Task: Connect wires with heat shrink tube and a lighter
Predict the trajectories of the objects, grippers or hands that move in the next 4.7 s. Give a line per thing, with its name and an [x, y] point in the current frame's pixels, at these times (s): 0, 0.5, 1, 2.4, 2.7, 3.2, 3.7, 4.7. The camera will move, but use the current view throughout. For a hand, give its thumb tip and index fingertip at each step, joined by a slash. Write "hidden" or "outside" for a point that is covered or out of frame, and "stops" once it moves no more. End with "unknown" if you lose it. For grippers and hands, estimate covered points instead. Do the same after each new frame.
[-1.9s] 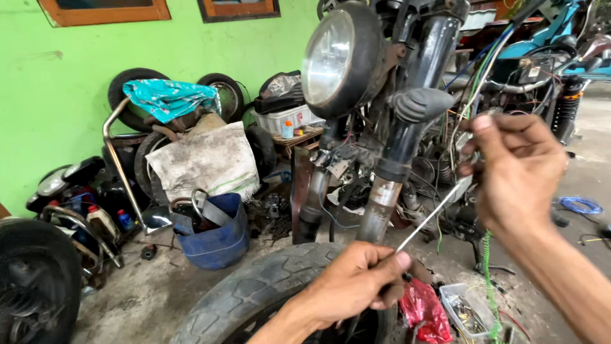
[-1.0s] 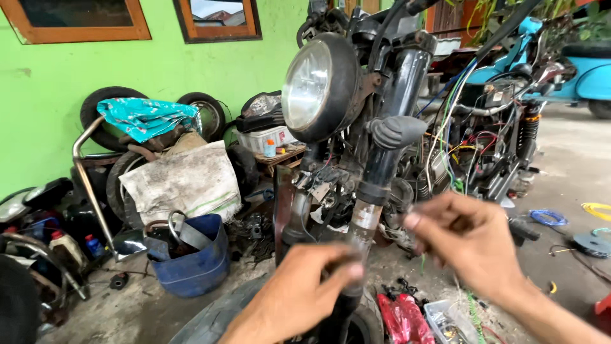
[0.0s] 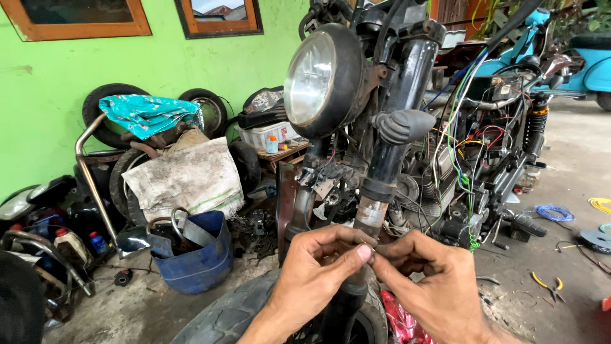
short white wire: [371, 250] outside [379, 320] [356, 273] [356, 275] stops
green lighter: hidden hidden outside [395, 290] [391, 293] [391, 297] [391, 297] [393, 301]
left hand: [371, 251]/[373, 246] [334, 239]/[347, 246] [378, 325]/[372, 343] [374, 274]/[375, 264] [376, 278]/[375, 266] [374, 279]/[375, 264] [374, 280]/[374, 266] [375, 282]/[379, 265]
right hand: [372, 255]/[383, 268] outside outside [395, 270]/[395, 306] [395, 279]/[387, 303] [394, 279]/[384, 304] [394, 281]/[385, 306] [397, 279]/[388, 300]

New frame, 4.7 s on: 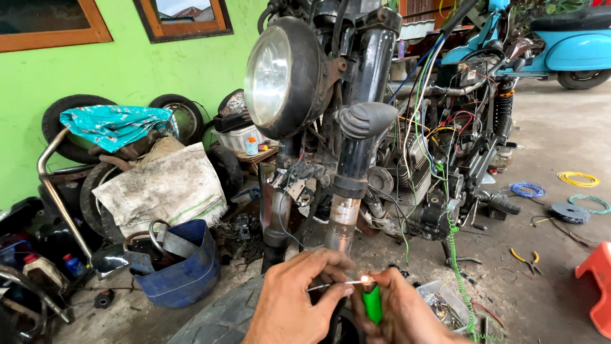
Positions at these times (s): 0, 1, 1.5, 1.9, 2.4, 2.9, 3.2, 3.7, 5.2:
short white wire: [329, 285] [296, 282] [278, 281] [282, 331] [324, 333] [343, 328] [341, 260] [325, 189] [339, 252]
green lighter: [371, 301] [413, 277] hidden hidden hidden hidden hidden hidden hidden
left hand: [347, 287]/[349, 269] [338, 306]/[346, 291] [288, 272]/[298, 271] [312, 275]/[314, 275] [334, 300]/[328, 303] [334, 287]/[325, 286] [299, 229]/[296, 224] [292, 168]/[297, 167] [255, 158]/[260, 154]
right hand: [374, 277]/[366, 300] [392, 286]/[403, 299] unknown

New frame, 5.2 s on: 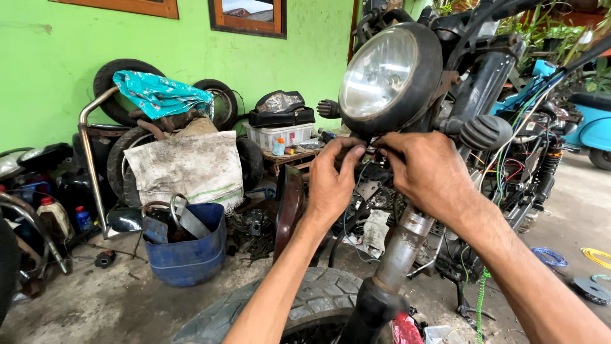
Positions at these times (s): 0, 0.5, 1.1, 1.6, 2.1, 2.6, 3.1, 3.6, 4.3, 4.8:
short white wire: [434, 256] [425, 257] [423, 258] [426, 251] [447, 273] [440, 266] [438, 262] [433, 259] [387, 230] [358, 227]
left hand: [358, 146]/[362, 143] [363, 147]/[368, 149] [367, 155]/[371, 152] [372, 157]/[372, 152] [382, 172]/[382, 162] [376, 154]/[378, 145] [384, 156]/[384, 152] [373, 158]/[380, 147] [361, 161]/[367, 152] [355, 155]/[360, 151]
right hand: [381, 151]/[381, 157] [377, 156]/[375, 152] [377, 156]/[372, 152] [384, 156]/[383, 147] [395, 160]/[395, 159] [392, 156]/[390, 159] [393, 155]/[396, 161] [391, 158]/[394, 158] [376, 160]/[376, 162] [367, 151]/[368, 154]

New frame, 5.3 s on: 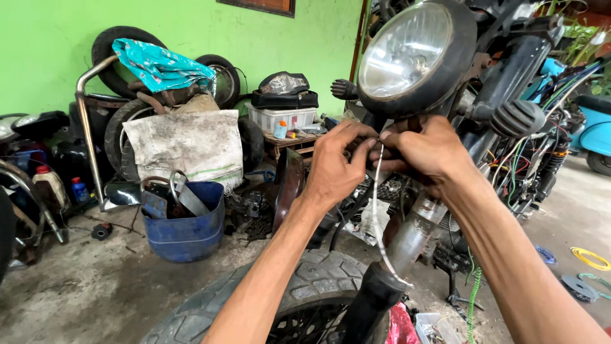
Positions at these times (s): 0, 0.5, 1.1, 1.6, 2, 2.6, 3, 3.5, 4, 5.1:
short white wire: [375, 218] [401, 202] [391, 206] [371, 213] [386, 207] [403, 197] [403, 199] [402, 201] [393, 201] [449, 188]
left hand: [370, 136]/[379, 135] [373, 127]/[376, 126] [372, 128]/[376, 130] [375, 125]/[377, 126] [372, 124]/[374, 124] [368, 124]/[375, 123] [369, 128]/[377, 129] [368, 133]/[373, 133] [372, 131]/[377, 130] [382, 131]/[385, 129]
right hand: [378, 135]/[382, 138] [388, 124]/[380, 135] [385, 138]/[381, 134] [363, 139]/[380, 137] [370, 137]/[378, 131] [385, 134]/[384, 129] [388, 134]/[383, 131] [383, 132]/[393, 135] [378, 139]/[382, 133] [391, 137]/[389, 129]

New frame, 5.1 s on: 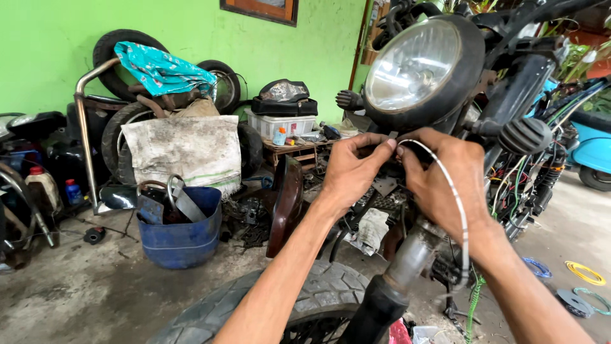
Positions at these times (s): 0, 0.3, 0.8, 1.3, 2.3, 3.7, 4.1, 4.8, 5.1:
short white wire: [458, 201] [465, 202] [454, 208] [421, 216] [405, 249] [421, 147] [416, 151] [408, 157] [411, 159]
left hand: [393, 142]/[394, 140] [383, 144]/[388, 135] [393, 143]/[395, 135] [390, 144]/[392, 146] [419, 146]/[405, 152] [404, 158]/[415, 140] [408, 165]/[406, 161] [405, 162]/[404, 148] [404, 168]/[405, 155]
right hand: [403, 148]/[400, 140] [406, 147]/[399, 139] [409, 149]/[403, 144] [420, 137]/[403, 160] [412, 174]/[403, 153] [417, 159]/[414, 155] [414, 169]/[411, 164] [420, 163]/[413, 160] [418, 166]/[415, 160]

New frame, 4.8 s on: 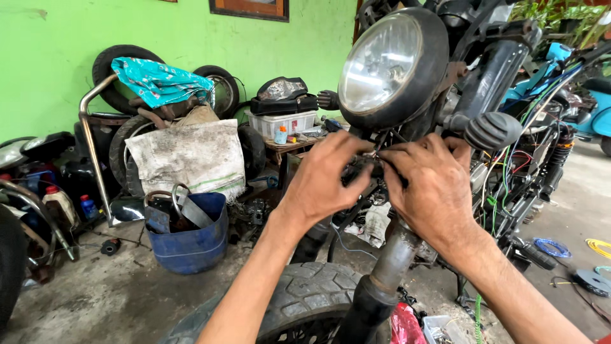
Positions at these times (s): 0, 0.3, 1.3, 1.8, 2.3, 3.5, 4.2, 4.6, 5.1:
left hand: [370, 161]/[370, 146] [373, 167]/[372, 153] [370, 162]/[372, 153] [369, 154]/[375, 167] [370, 164]/[366, 157] [366, 164]/[371, 155] [369, 161]/[369, 162] [360, 161]/[364, 151] [369, 162]/[373, 154]

